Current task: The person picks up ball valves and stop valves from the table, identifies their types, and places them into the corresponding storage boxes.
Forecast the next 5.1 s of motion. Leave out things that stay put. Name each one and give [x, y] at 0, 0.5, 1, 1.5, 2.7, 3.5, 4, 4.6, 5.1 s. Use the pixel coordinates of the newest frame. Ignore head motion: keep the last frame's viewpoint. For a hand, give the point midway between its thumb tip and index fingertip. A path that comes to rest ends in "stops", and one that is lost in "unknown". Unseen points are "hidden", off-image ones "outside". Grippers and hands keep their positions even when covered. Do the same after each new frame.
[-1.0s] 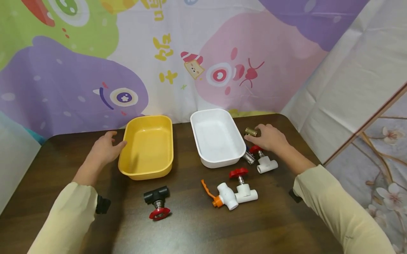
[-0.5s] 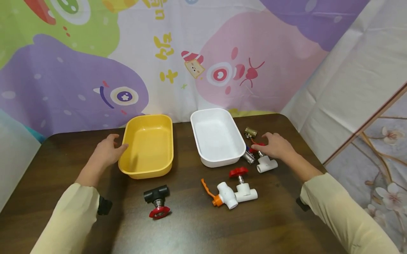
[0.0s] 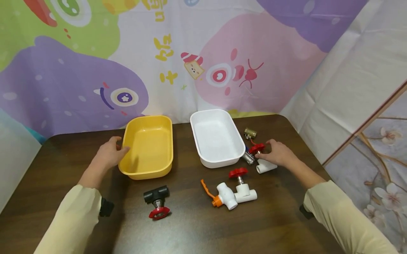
white stop valve with red handwheel: [262, 159] [262, 158] [261, 158] [262, 158] [257, 141] [244, 135] [235, 135] [225, 134] [217, 135]
right hand: [257, 148] [255, 155] [254, 155] [254, 156] [251, 139] [238, 134] [229, 134] [220, 133] [213, 135]

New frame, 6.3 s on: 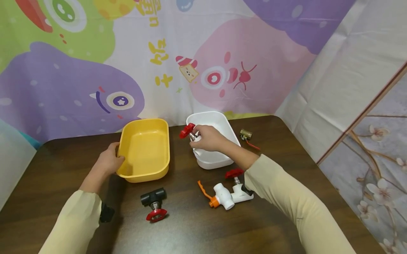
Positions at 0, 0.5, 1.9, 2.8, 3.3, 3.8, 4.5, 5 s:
white stop valve with red handwheel: [194, 139] [188, 142] [161, 149] [153, 152] [149, 153] [147, 155] [146, 157] [145, 158]
right hand: [191, 140] [185, 141] [160, 149] [151, 152] [147, 152] [145, 153] [145, 156] [146, 159]

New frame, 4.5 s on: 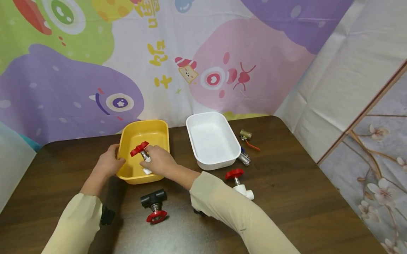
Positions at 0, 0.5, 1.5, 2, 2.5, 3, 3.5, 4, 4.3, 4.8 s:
right hand: [145, 158] [146, 160] [146, 164] [146, 165] [148, 165] [149, 167] [150, 167] [150, 166] [149, 161] [148, 156]

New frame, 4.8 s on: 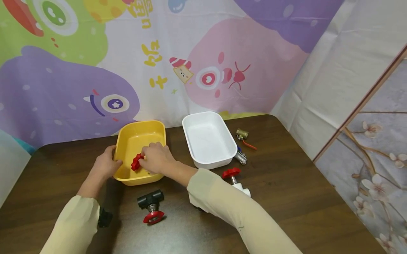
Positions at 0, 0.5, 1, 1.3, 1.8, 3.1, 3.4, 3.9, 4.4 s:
right hand: [144, 157] [146, 155] [150, 152] [154, 149] [162, 150] [192, 156] [198, 158] [212, 160] [221, 159]

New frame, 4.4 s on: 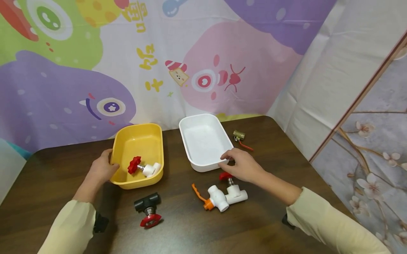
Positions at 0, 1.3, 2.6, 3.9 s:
right hand: [218, 161] [231, 173] [227, 182] [227, 179]

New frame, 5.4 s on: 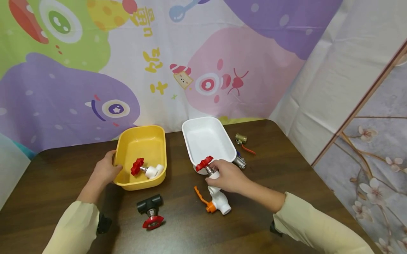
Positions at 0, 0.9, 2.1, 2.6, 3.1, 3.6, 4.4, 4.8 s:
white stop valve with red handwheel: [213, 174] [195, 165] [176, 155] [169, 152] [162, 149] [157, 149] [150, 151] [149, 151]
right hand: [207, 174] [191, 166] [172, 155] [165, 152] [159, 149] [155, 149] [148, 150] [148, 150]

